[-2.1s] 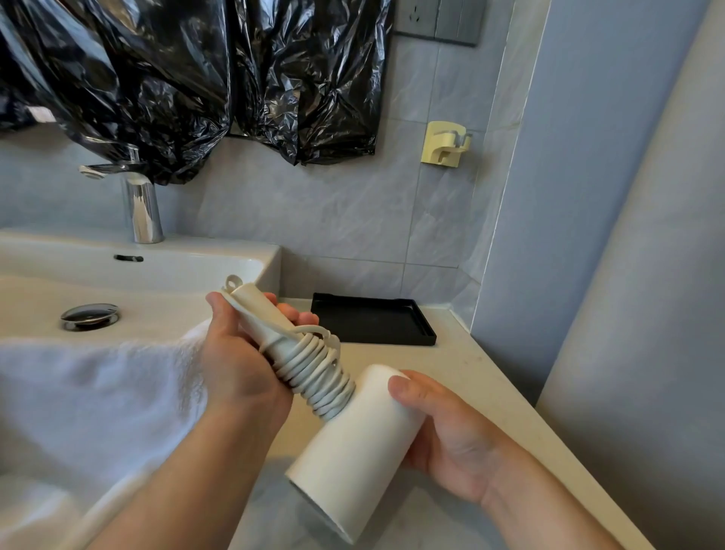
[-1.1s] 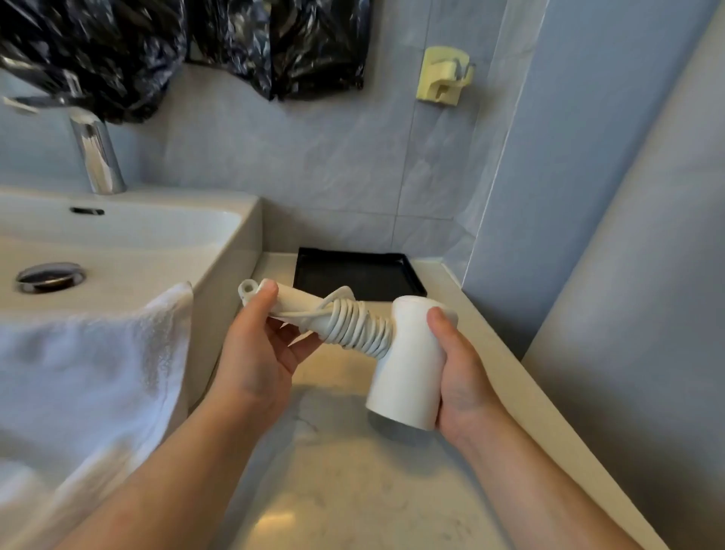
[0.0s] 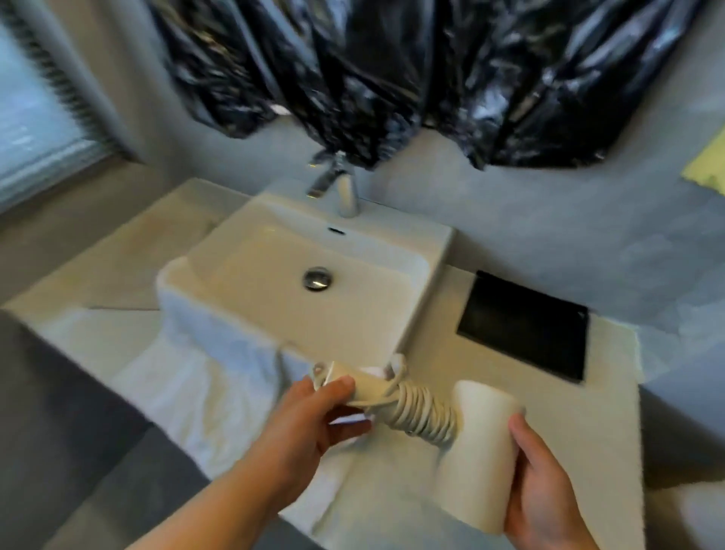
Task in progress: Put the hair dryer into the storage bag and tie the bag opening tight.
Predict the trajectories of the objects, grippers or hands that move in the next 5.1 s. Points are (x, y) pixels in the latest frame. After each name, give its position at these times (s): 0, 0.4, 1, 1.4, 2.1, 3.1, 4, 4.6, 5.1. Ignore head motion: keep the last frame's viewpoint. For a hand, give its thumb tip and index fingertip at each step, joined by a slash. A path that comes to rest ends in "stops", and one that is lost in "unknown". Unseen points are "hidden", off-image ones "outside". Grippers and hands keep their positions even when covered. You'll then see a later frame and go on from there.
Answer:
white hair dryer with wrapped cord: (453, 431) (203, 444) (12, 364) outside (99, 225) (156, 232) (137, 249) (95, 275) (113, 285)
beige drawstring storage bag: (142, 266) (142, 266) (142, 266) (142, 266) (142, 266) (115, 240) (167, 239) (177, 230) (158, 216)
left hand: (356, 386)/(365, 385) (39, 490)/(90, 463) outside outside (27, 206)/(55, 220) (149, 220)/(132, 220) (145, 283)/(169, 272) (148, 262)/(149, 265) (141, 236)/(140, 239)
right hand: (509, 410)/(478, 407) (247, 389)/(239, 379) (31, 327)/(64, 325) outside/(22, 289) (102, 216)/(125, 222) (150, 220)/(179, 232) (128, 238)/(161, 252) (88, 262)/(120, 284) (112, 275)/(128, 296)

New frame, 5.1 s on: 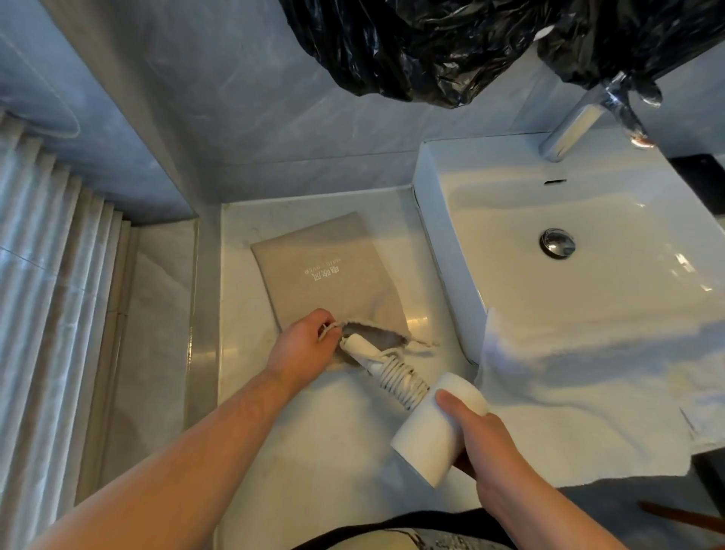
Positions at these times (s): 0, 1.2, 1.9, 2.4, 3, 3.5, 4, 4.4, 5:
white hair dryer with wrapped cord: (424, 408) (371, 373) (361, 377) (359, 370) (359, 353) (369, 349) hidden hidden hidden
beige drawstring storage bag: (328, 286) (325, 304) (330, 304) (333, 293) (336, 290) (335, 290) (345, 296) stops
left hand: (336, 327)/(334, 332) (370, 420)/(316, 361) (345, 394)/(312, 396) (327, 379)/(322, 371) (315, 374)/(307, 359) (330, 336)/(309, 336) (330, 354)/(310, 339) (349, 340)/(333, 333) (330, 313)/(323, 323)
right hand: (436, 398)/(444, 405) (396, 380)/(396, 315) (380, 359)/(397, 353) (386, 387)/(375, 326) (362, 360)/(358, 321) (383, 321)/(391, 316) (381, 346)/(401, 340) (365, 337)/(380, 329) (370, 314)/(381, 325)

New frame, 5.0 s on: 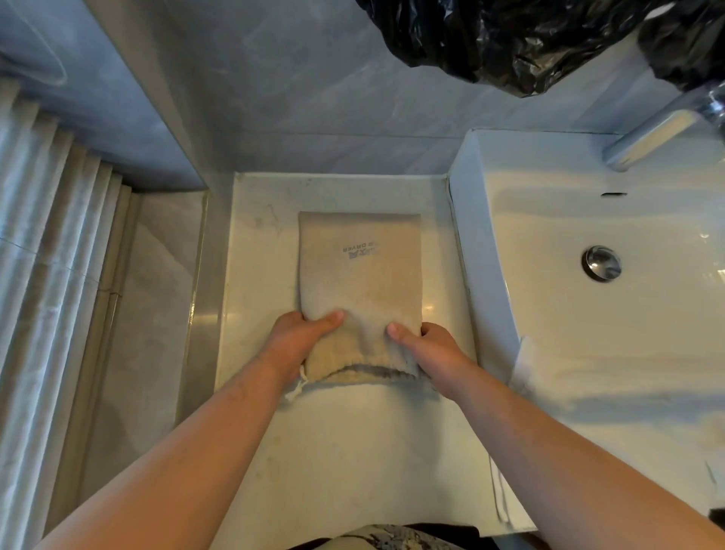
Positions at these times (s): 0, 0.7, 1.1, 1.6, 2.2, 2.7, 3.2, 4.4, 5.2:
beige drawstring storage bag: (360, 295) (362, 293) (363, 298) (363, 299) (362, 298) (363, 290) (369, 288) (373, 335) (496, 479)
left hand: (344, 315)/(334, 323) (308, 388)/(309, 390) (301, 353)/(293, 382) (279, 371)/(284, 353) (301, 346)/(294, 364) (276, 350)/(273, 365) (351, 292)/(340, 290) (346, 267)/(349, 263) (414, 366)/(419, 365)
right hand: (388, 323)/(397, 332) (426, 361)/(424, 384) (429, 363)/(432, 394) (431, 389)/(438, 379) (411, 368)/(412, 395) (445, 384)/(445, 393) (377, 354)/(370, 364) (442, 339)/(426, 350) (632, 482)/(577, 458)

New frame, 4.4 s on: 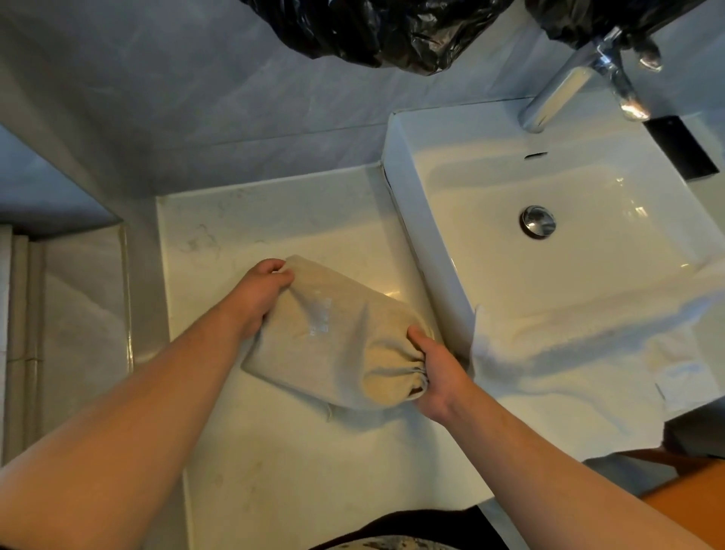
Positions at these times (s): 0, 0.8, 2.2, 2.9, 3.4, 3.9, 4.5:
beige drawstring storage bag: (335, 337) (472, 453) outside outside outside outside outside
left hand: (294, 274)/(297, 270) (374, 363)/(379, 361) outside outside outside outside outside
right hand: (403, 326)/(392, 339) (590, 424)/(542, 413) outside outside outside outside outside

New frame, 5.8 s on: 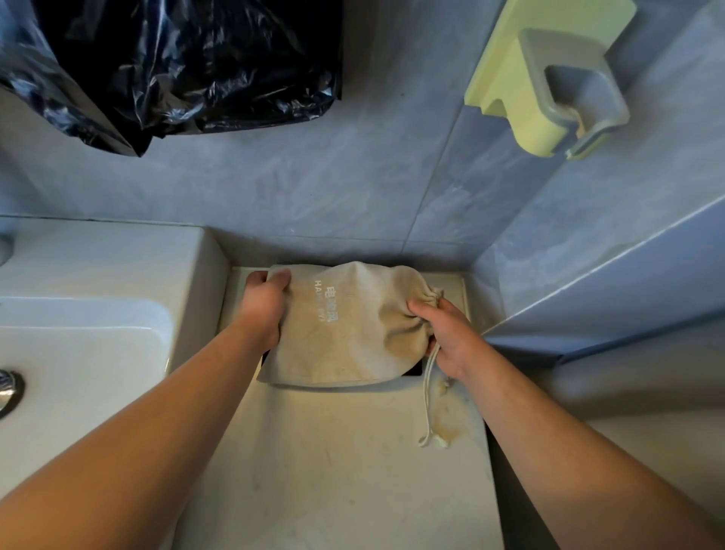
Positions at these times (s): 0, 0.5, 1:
left hand: (286, 271)/(282, 273) (318, 308)/(295, 278) (317, 324)/(300, 278)
right hand: (403, 303)/(406, 295) (384, 322)/(436, 280) (384, 308)/(410, 281)

